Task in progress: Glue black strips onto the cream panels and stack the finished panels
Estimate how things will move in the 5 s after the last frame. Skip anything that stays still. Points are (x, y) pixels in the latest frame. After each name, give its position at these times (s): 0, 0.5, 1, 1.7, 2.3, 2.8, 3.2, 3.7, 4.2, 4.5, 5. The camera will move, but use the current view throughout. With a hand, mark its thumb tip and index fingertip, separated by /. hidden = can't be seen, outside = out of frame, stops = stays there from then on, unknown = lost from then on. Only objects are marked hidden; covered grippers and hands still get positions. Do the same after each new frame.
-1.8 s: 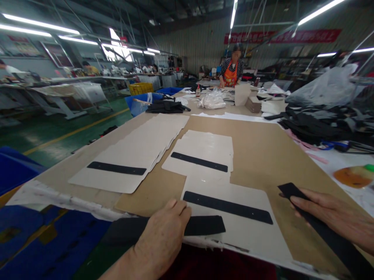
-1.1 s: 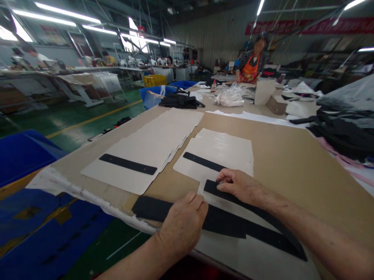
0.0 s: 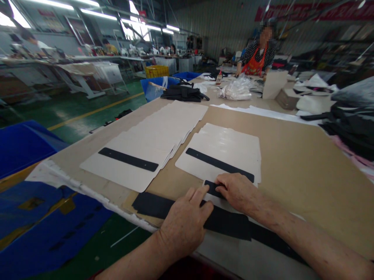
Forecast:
bundle of black strips: (189, 215) (187, 212) (180, 210) (179, 208) (186, 209) (188, 207) (184, 203) (188, 200) (177, 204) (184, 191) (185, 197)
cream panel with black stripe: (256, 243) (256, 243) (256, 243) (256, 243) (256, 243) (256, 243) (256, 243) (240, 224) (311, 234) (343, 238) (343, 238)
black strip: (237, 197) (243, 197) (248, 202) (247, 199) (245, 199) (245, 200) (249, 200) (240, 192) (305, 208) (337, 216) (337, 216)
left hand: (202, 219)/(209, 207) (197, 218)/(210, 205) (195, 214)/(210, 202) (193, 214)/(208, 201) (208, 212)/(220, 190) (209, 209)/(220, 191) (208, 209)/(216, 193) (203, 207)/(213, 194) (195, 198)/(205, 191) (200, 190)/(209, 181) (197, 201)/(208, 191)
right hand: (218, 189)/(218, 191) (265, 210)/(252, 192) (300, 222)/(299, 221) (298, 215)/(302, 218) (303, 227)/(271, 202) (294, 230)/(258, 200) (337, 258)/(312, 223) (324, 244)/(324, 213) unknown

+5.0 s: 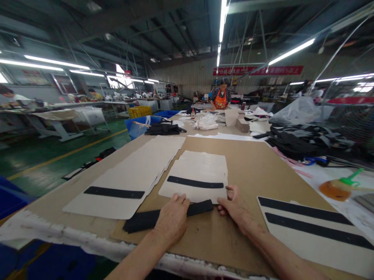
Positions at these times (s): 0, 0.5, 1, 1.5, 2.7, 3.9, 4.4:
bundle of black strips: (169, 215) outside (186, 248) (194, 246) (157, 234) (159, 234) (150, 236)
cream panel with black stripe: (195, 184) (205, 233) (202, 223) stops
black strip: hidden hidden hidden (209, 218) (205, 207) (203, 203) (202, 204)
left hand: (180, 216)/(189, 207) (172, 260)/(177, 260) (203, 233)/(209, 254) (211, 228)/(215, 253) (171, 235)/(178, 219) (175, 232)/(174, 207) (171, 230)/(173, 206)
right hand: (218, 199)/(225, 188) (249, 253)/(250, 239) (215, 227)/(213, 203) unknown

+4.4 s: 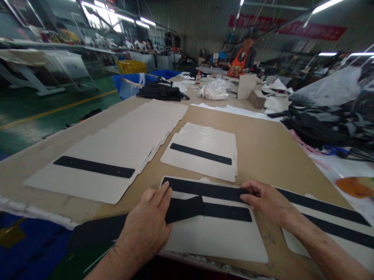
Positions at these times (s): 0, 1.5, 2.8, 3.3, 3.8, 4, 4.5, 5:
bundle of black strips: (140, 222) (146, 215) hidden hidden (159, 196) (170, 183) (169, 181) (146, 274)
cream panel with black stripe: (210, 219) (210, 219) (363, 231) (342, 232) (360, 251) stops
cream panel with black stripe: (200, 156) (200, 156) (200, 156) (200, 156) (200, 156) (200, 156) (200, 155) (213, 225)
left hand: (166, 217)/(170, 189) (168, 209)/(178, 185) unknown
right hand: (243, 195)/(242, 196) (230, 199)/(205, 185) outside/(370, 235) (359, 249)/(367, 242) (290, 219)/(287, 196) (242, 188)/(239, 172) (229, 170)/(234, 164) (259, 250)/(259, 235)

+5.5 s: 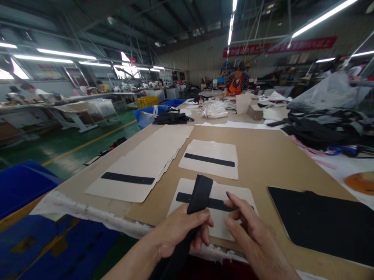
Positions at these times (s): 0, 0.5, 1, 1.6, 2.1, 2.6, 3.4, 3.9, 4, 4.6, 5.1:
bundle of black strips: (187, 227) (205, 224) (209, 223) (214, 227) (219, 232) (220, 229) (217, 230) (213, 227) (212, 229) (171, 212) (171, 211)
black strip: hidden hidden hidden hidden (231, 215) (233, 215) (229, 215) (233, 222) (236, 238) (262, 200) (219, 191)
left hand: (212, 211)/(213, 225) (229, 217)/(227, 239) (230, 215)/(231, 237) (232, 225)/(232, 241) (223, 214)/(241, 245) (229, 221)/(237, 239) (222, 213)/(237, 236) (227, 213)/(233, 246) (227, 221)/(232, 249) (184, 207)/(192, 196) (185, 211)/(191, 198)
right hand: (230, 217)/(227, 197) (230, 213)/(229, 189) (229, 211)/(228, 191) (236, 210)/(232, 195) (242, 206)/(245, 203) (237, 205)/(240, 200) (234, 203)/(234, 198) (238, 219)/(237, 214) (247, 219)/(240, 226) (238, 178)/(239, 179) (190, 181)/(189, 180)

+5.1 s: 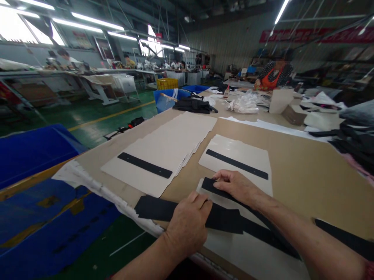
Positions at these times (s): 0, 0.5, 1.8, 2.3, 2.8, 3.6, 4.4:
bundle of black strips: (188, 215) (189, 215) (177, 209) (176, 209) (182, 209) (179, 205) (184, 199)
cream panel with black stripe: (248, 237) (248, 237) (248, 237) (248, 237) (248, 237) (248, 237) (258, 236)
black strip: (251, 208) (237, 200) (239, 199) (238, 199) (237, 198) (239, 198) (245, 200)
left hand: (205, 219)/(212, 204) (203, 219)/(207, 190) (202, 214)/(206, 191) (200, 215)/(204, 191) (203, 212)/(212, 189) (202, 210)/(211, 189) (204, 201)/(204, 186)
right hand: (215, 186)/(213, 184) (212, 186)/(208, 186) (283, 219)/(282, 213) (281, 216)/(282, 212) (279, 223)/(247, 200) (314, 250)/(289, 223) (282, 220)/(290, 202)

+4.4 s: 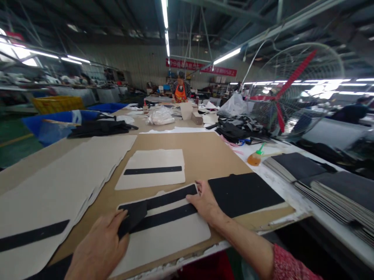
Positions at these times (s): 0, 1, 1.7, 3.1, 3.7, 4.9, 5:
bundle of black strips: (96, 246) (91, 256) (96, 234) (136, 260) (129, 257) (92, 262) (93, 262)
cream panel with black stripe: (162, 222) hidden (238, 189) stops
black strip: (161, 200) hidden (231, 182) (231, 182) (231, 182) (231, 182) hidden
cream panel with black stripe: (152, 171) (152, 171) (157, 183) (146, 230) stops
black strip: hidden hidden hidden (156, 221) (161, 234) (165, 205) (164, 207)
left hand: (125, 229)/(126, 212) (118, 231)/(128, 216) (122, 203)/(127, 196) (161, 229)/(166, 240) (154, 227)/(157, 239) (119, 242)/(126, 228) (118, 243)/(126, 228)

